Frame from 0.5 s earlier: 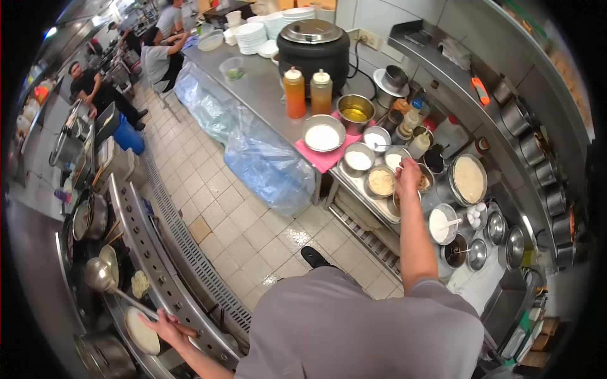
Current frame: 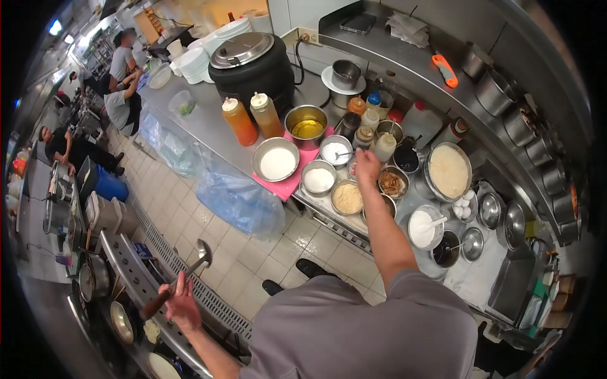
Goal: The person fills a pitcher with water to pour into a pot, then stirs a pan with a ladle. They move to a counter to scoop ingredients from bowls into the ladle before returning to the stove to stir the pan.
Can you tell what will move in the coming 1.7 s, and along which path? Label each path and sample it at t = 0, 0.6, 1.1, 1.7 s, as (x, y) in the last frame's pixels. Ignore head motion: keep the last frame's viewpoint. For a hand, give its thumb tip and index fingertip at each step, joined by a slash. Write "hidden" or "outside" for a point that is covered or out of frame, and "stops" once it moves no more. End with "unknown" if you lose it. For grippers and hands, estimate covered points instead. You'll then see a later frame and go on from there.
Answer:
metal ladle with wooden handle: (186, 275) (192, 274) (213, 258) (234, 245)
small metal spoon: (344, 153) (346, 153) (341, 154) (322, 168)
left hand: (163, 296)/(170, 285) (163, 297)/(169, 294) (182, 294)/(184, 289) (218, 277)/(217, 273)
right hand: (359, 149)/(357, 152) (355, 154)/(354, 152) (362, 151)/(357, 151) (333, 169)/(331, 167)

